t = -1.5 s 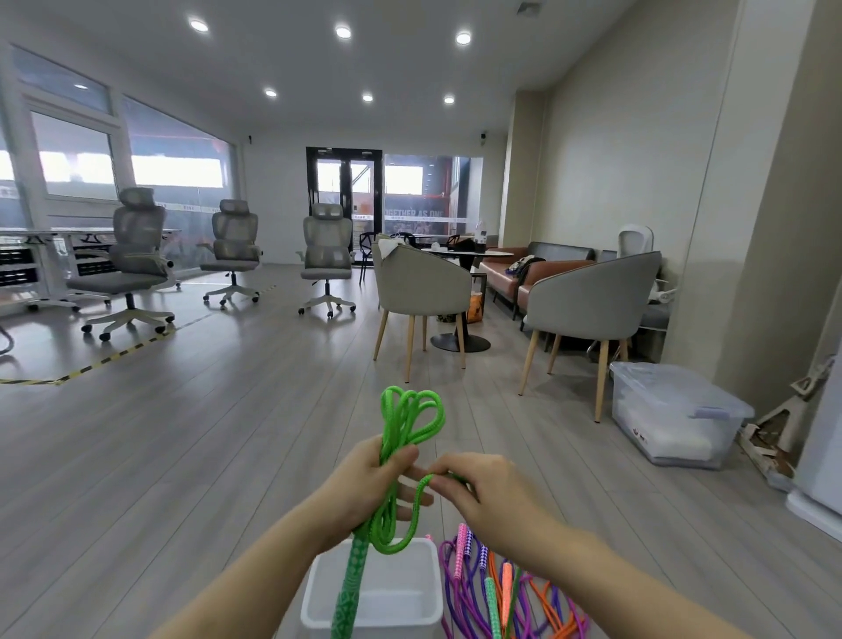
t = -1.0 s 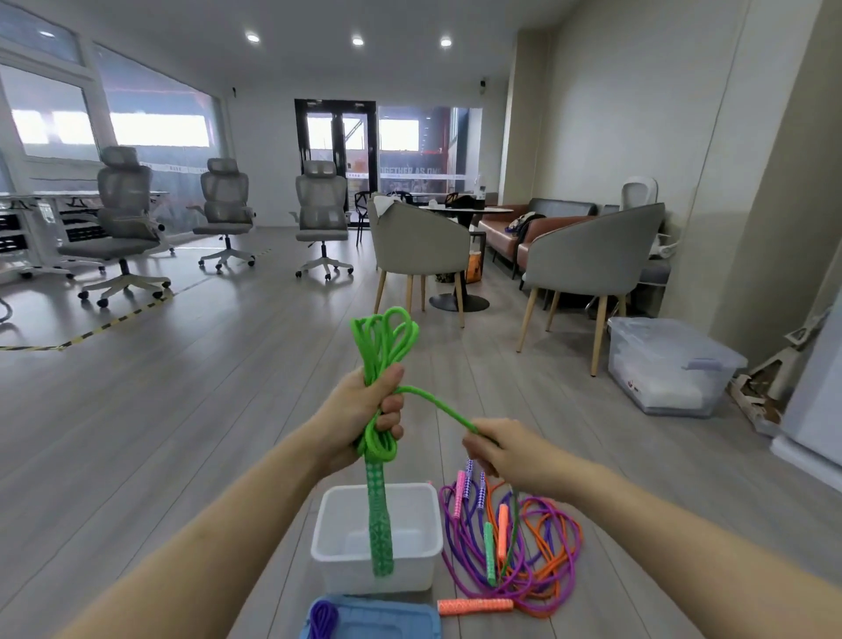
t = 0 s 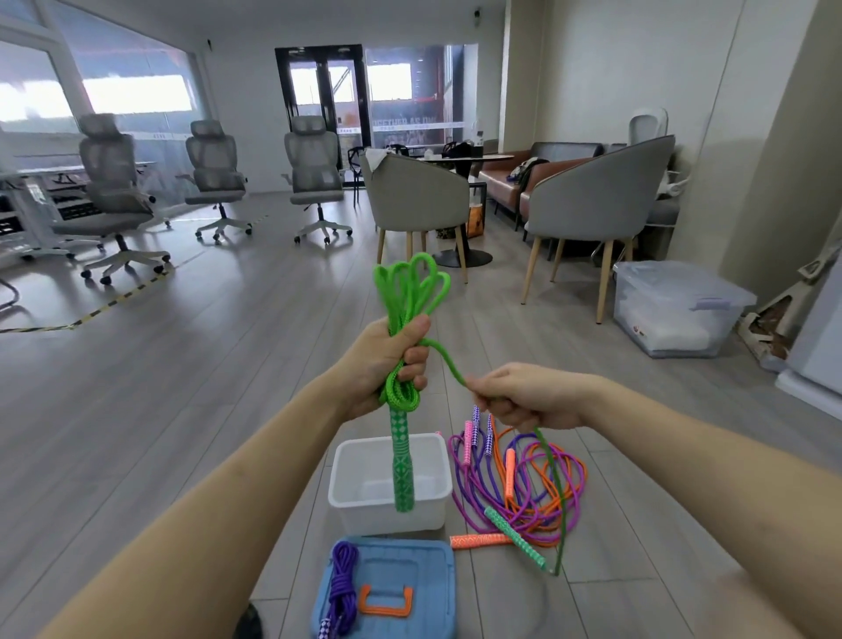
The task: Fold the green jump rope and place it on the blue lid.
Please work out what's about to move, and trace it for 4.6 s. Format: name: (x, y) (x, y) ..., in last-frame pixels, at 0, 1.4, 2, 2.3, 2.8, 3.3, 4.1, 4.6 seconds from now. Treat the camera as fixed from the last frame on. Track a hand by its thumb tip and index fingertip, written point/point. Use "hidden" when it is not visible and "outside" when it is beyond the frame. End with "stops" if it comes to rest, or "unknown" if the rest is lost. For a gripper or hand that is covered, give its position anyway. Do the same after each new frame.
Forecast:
green jump rope: (403, 329) (445, 357) (435, 362) (443, 356) (448, 327) (450, 324) (454, 407) (451, 358)
left hand: (432, 317)/(419, 334) (451, 339)/(456, 358) (459, 398)/(462, 342) (455, 400)/(463, 367) (451, 350)/(439, 317) (444, 331)/(445, 313) (462, 411)/(449, 410) (441, 357)/(438, 360)
right hand: (465, 382)/(482, 406) (452, 360)/(478, 377) (445, 359)/(444, 368) (453, 354)/(451, 365) (456, 329)/(457, 349) (468, 333)/(483, 356) (464, 389)/(475, 401) (475, 372)/(470, 388)

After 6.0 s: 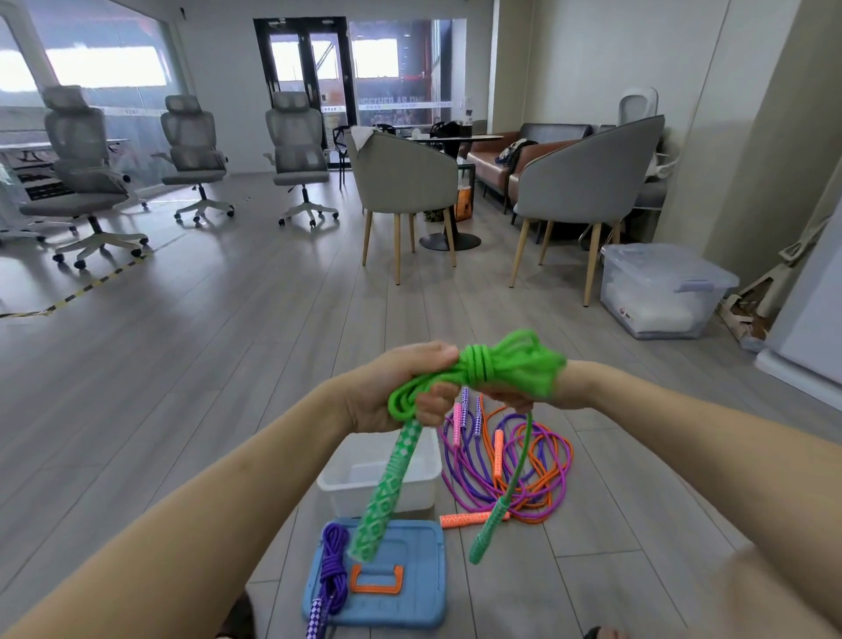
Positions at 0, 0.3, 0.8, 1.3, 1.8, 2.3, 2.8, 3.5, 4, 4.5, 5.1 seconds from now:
green jump rope: (471, 365) (458, 431) (460, 339) (446, 405) (457, 331) (467, 321) (463, 318) (461, 327) (449, 326) (452, 307) (447, 310)
left hand: (463, 359)/(461, 372) (453, 428)/(440, 421) (452, 340)/(461, 347) (442, 410)/(430, 407) (452, 334)/(471, 341) (453, 327)/(469, 341) (462, 332)/(471, 347) (474, 361)/(483, 348) (454, 368)/(466, 353) (464, 344)/(470, 327) (458, 309)/(473, 321)
right hand: (473, 390)/(495, 410) (451, 390)/(472, 414) (471, 376)/(497, 396) (460, 387)/(477, 415) (469, 336)/(462, 362) (482, 327)/(466, 332) (483, 323)/(477, 335) (462, 354)/(468, 340) (473, 346)/(466, 324) (473, 309)/(478, 319) (467, 305)/(474, 318)

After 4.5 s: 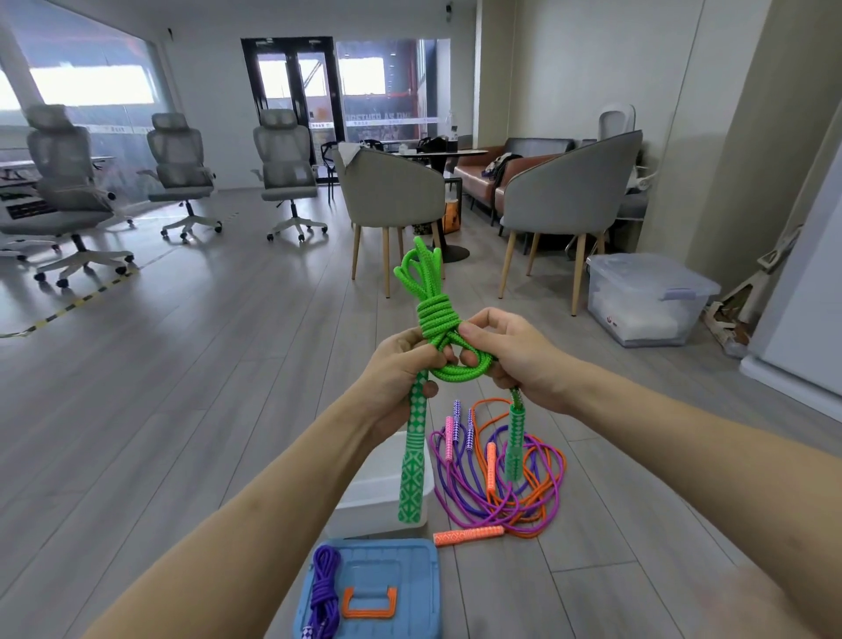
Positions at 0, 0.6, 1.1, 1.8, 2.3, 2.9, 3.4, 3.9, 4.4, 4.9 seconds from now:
green jump rope: (438, 323) (433, 327) (424, 330) (416, 308) (421, 312) (436, 317) (435, 307) (427, 297) (418, 310) (419, 306)
left hand: (451, 360)/(457, 343) (444, 325)/(459, 336) (426, 315)/(448, 347) (416, 289)/(418, 317) (432, 308)/(433, 324) (447, 317)/(450, 330) (444, 312)/(450, 327) (430, 295)/(447, 317) (404, 289)/(429, 320) (413, 287)/(429, 310)
right hand: (458, 325)/(464, 335) (452, 321)/(460, 334) (447, 337)/(454, 347) (469, 426)/(469, 422) (488, 311)/(488, 316) (495, 306)/(484, 315) (489, 324)/(480, 322) (478, 314)/(463, 315) (473, 300)/(475, 294) (458, 302)/(459, 302)

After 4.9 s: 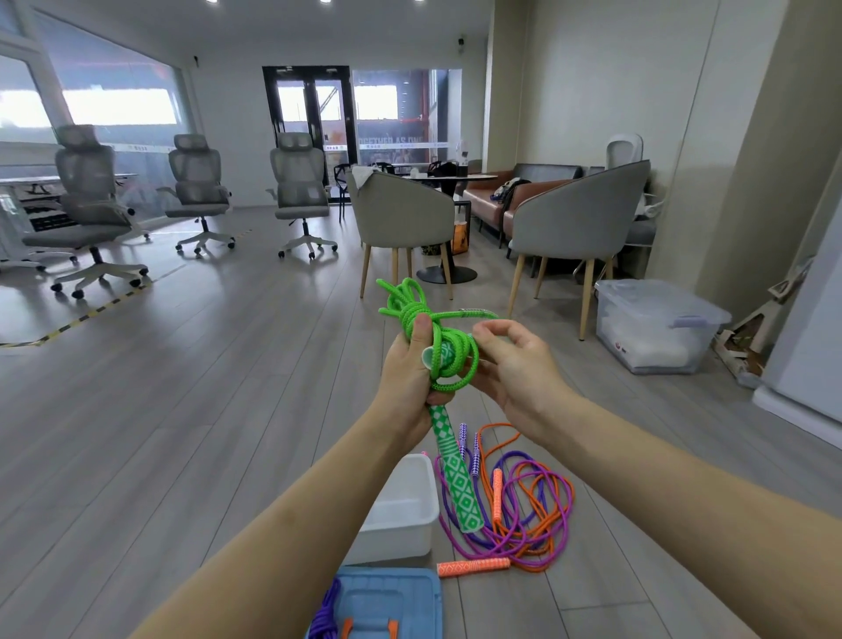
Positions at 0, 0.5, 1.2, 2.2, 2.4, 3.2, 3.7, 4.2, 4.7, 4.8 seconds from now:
green jump rope: (432, 332) (413, 338) (412, 340) (404, 346) (383, 342) (441, 352) (466, 372) (470, 371) (462, 377) (462, 376)
left hand: (427, 314)/(442, 337) (416, 323)/(424, 330) (429, 330)/(428, 332) (422, 346)/(404, 335) (404, 339)/(387, 332) (461, 360)/(447, 339) (489, 384)/(470, 337) (475, 353)/(470, 358) (446, 337)/(481, 350) (445, 335)/(479, 353)
right hand: (471, 329)/(471, 329) (439, 368)/(438, 348) (453, 384)/(431, 356) (447, 403)/(459, 397) (483, 503)/(492, 492) (466, 464)/(448, 444) (490, 326)/(482, 323) (485, 330)/(477, 315) (486, 322)/(470, 307) (487, 319)/(474, 304)

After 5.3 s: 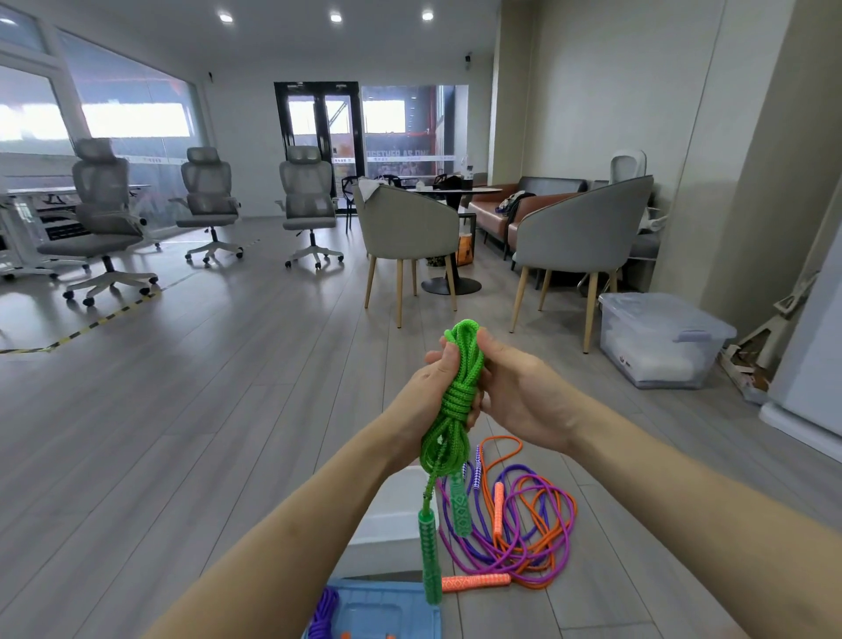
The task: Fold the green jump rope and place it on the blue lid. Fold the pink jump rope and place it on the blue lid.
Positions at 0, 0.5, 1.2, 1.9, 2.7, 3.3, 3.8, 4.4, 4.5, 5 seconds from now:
green jump rope: (457, 401) (469, 409) (471, 408) (488, 407) (479, 400) (373, 580) outside outside outside (349, 638)
left hand: (458, 340)/(484, 380) (468, 352)/(498, 399) (470, 356)/(496, 404) (510, 496)/(492, 432) (473, 511)/(465, 466) outside/(349, 614) outside outside outside (452, 581)/(456, 576)
right hand: (480, 333)/(440, 347) (464, 335)/(444, 365) (470, 327)/(455, 355) (492, 329)/(479, 343) (485, 323)/(477, 348) (356, 564)/(366, 542) (340, 624)/(352, 609) (367, 636)/(362, 629) (386, 623)/(377, 616) (495, 578)/(487, 573)

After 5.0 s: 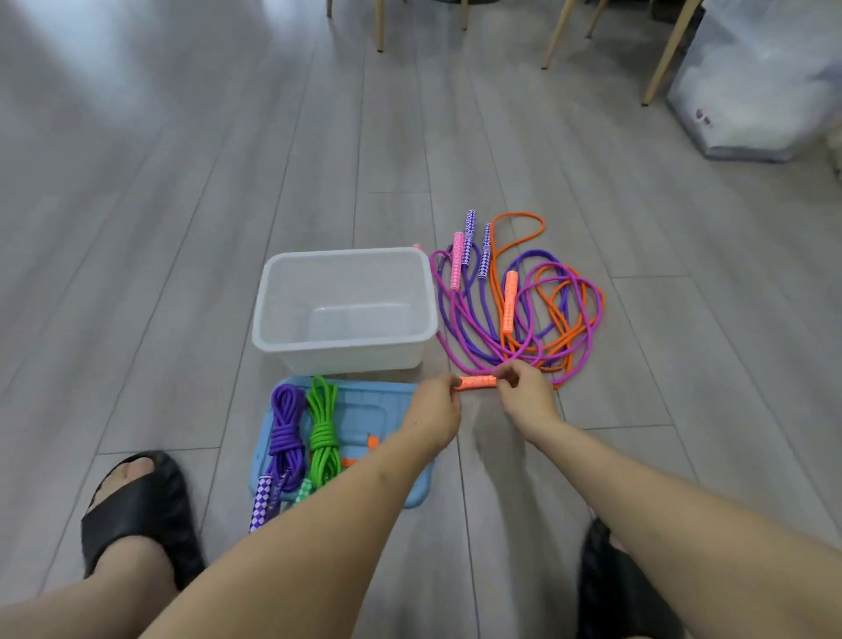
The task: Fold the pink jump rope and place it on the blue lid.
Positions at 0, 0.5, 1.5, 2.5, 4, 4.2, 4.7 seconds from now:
pink jump rope: (518, 316) (518, 316) (515, 318) (804, 76) (589, 43) (537, 62) (515, 87)
orange jump rope: (534, 314) (540, 310) (544, 330) stops
left hand: (450, 390)/(455, 382) (462, 393)/(469, 381) (467, 372)/(474, 350) (468, 210)/(496, 267) outside outside (394, 10)/(449, 42)
right hand: (504, 385)/(494, 379) (542, 381)/(530, 372) (510, 358)/(504, 353) outside outside (593, 5)/(595, 16) (576, 28)/outside

